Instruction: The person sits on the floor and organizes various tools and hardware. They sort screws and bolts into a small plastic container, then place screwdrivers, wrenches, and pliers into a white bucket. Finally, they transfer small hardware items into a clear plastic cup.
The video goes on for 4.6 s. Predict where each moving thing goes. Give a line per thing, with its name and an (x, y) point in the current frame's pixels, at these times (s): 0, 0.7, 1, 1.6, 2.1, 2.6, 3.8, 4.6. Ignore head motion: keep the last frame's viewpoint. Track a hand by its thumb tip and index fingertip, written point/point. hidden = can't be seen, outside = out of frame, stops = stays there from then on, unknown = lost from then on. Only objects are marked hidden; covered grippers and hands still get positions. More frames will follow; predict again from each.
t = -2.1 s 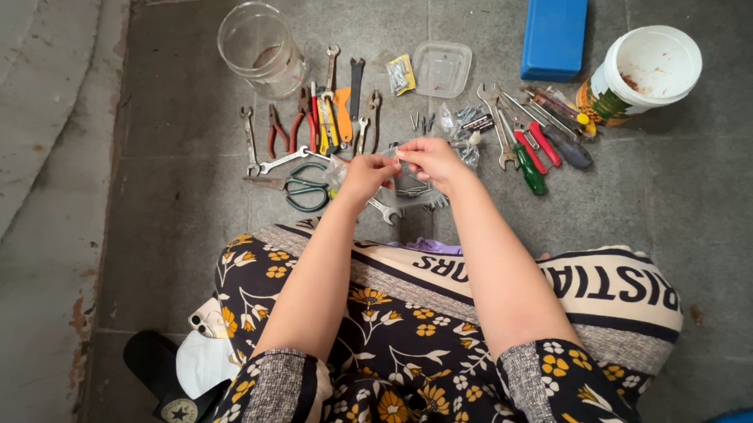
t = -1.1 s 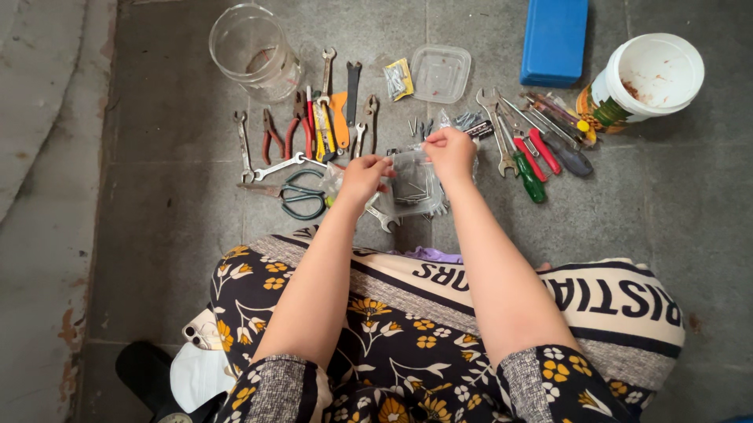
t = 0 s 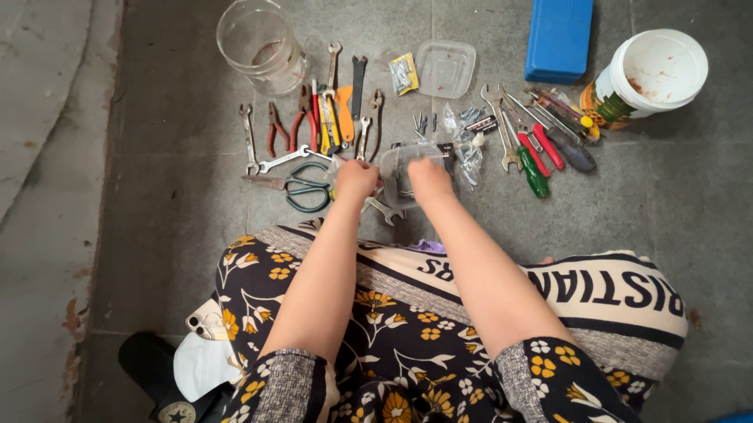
left hand: (376, 168)/(377, 175) (402, 163)/(405, 163) (389, 155)/(393, 154) (387, 149)/(394, 154) (388, 152)/(394, 158) (387, 151)/(392, 157) (374, 152)/(378, 160) (375, 155)/(378, 161)
right hand: (421, 173)/(419, 176) (406, 155)/(410, 146) (399, 160)/(403, 153) (402, 146)/(408, 145) (443, 133)/(448, 135) (450, 122)/(448, 127) (410, 198)/(409, 190) (406, 195)/(407, 186)

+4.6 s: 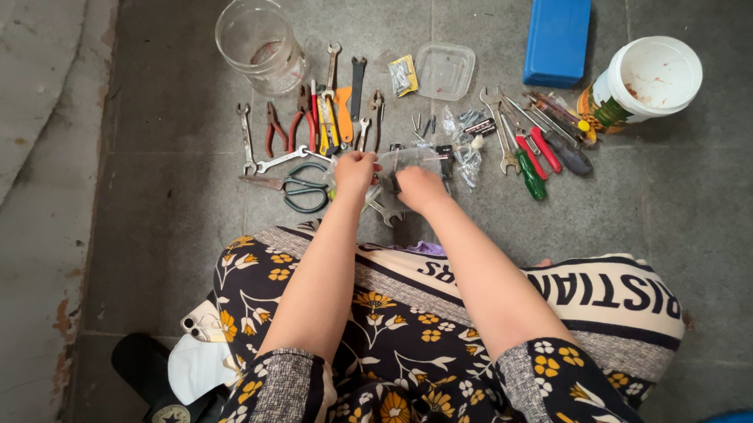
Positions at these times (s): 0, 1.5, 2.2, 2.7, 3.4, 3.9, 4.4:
left hand: (372, 153)/(376, 160) (372, 152)/(375, 158) (372, 151)/(375, 159) (373, 151)/(377, 157) (373, 152)/(376, 159) (389, 156)/(387, 162) (391, 154)/(392, 157)
right hand: (404, 194)/(404, 186) (419, 140)/(419, 134) (412, 179)/(408, 176) (416, 180)/(414, 179) (419, 197)/(415, 182) (411, 173)/(414, 170) (401, 164)/(404, 159)

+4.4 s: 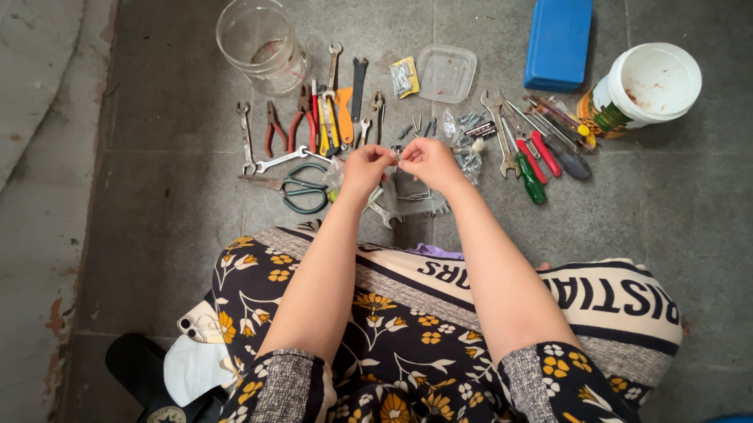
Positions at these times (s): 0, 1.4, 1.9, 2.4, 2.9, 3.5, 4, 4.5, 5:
right hand: (402, 164)/(405, 159) (400, 164)/(400, 160) (434, 135)/(433, 132) (426, 148)/(421, 150) (422, 194)/(419, 184) (415, 182)/(415, 182) (410, 192)/(412, 183) (427, 132)/(428, 131) (416, 169)/(415, 169)

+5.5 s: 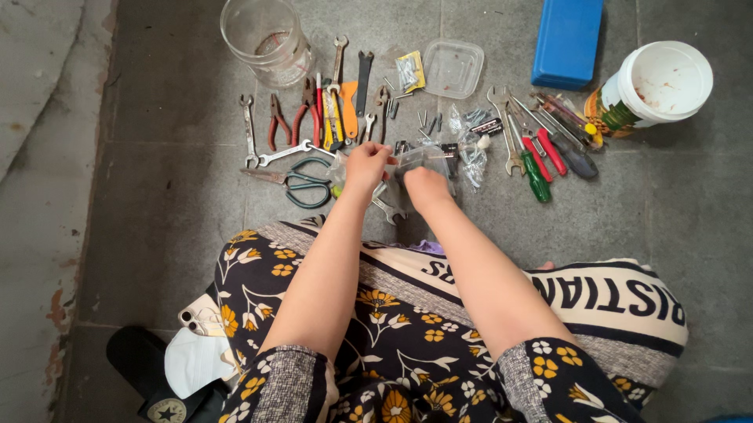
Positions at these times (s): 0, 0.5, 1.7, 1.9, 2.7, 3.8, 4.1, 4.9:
left hand: (388, 146)/(390, 153) (387, 148)/(389, 155) (386, 147)/(387, 153) (386, 147)/(387, 153) (388, 146)/(388, 153) (396, 152)/(394, 160) (402, 159)/(405, 160) (394, 152)/(395, 156)
right hand: (417, 184)/(414, 186) (417, 188)/(415, 190) (420, 133)/(417, 125) (434, 130)/(433, 123) (433, 186)/(428, 183) (413, 175)/(414, 177) (410, 167)/(409, 169) (421, 141)/(418, 139)

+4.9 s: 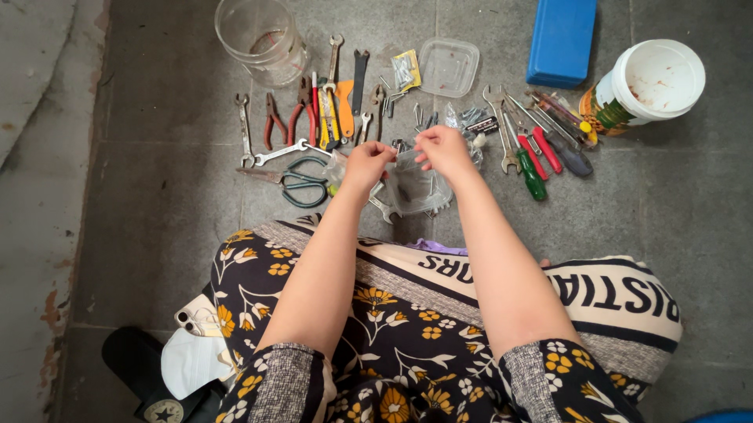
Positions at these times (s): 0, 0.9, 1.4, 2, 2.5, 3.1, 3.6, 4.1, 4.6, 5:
right hand: (419, 140)/(417, 138) (424, 137)/(426, 129) (428, 179)/(432, 182) (425, 183)/(423, 175) (428, 139)/(431, 133) (417, 189)/(418, 185) (407, 203)/(413, 191) (415, 178)/(419, 184) (448, 140)/(449, 141) (450, 180)/(457, 177)

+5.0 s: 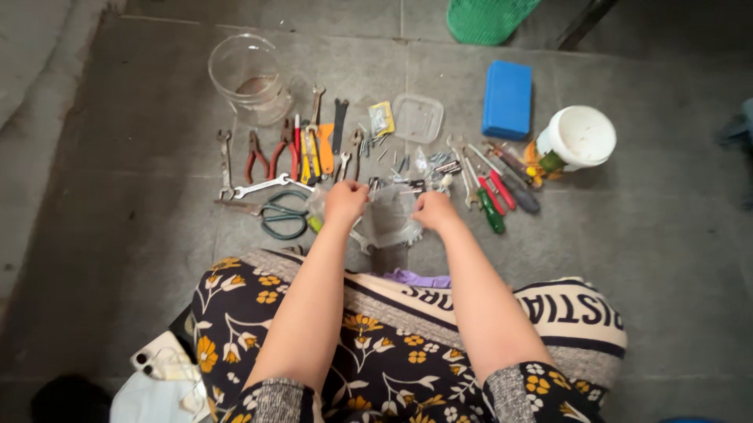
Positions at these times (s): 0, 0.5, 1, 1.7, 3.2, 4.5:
clear square plastic container: (392, 216) (415, 162) (419, 146) (421, 125) stops
white plastic bucket: (574, 140) (574, 140) (574, 140) (574, 140) (574, 140) (617, 139)
left hand: (366, 188)/(365, 195) (369, 166)/(363, 172) (388, 191)/(380, 192) (393, 201)/(385, 198) (428, 197)/(418, 170) (491, 234)/(486, 223)
right hand: (411, 216)/(418, 213) (433, 183)/(432, 184) (431, 168)/(431, 170) (425, 160)/(424, 160) (639, 143)/(595, 140) (599, 167)/(613, 165)

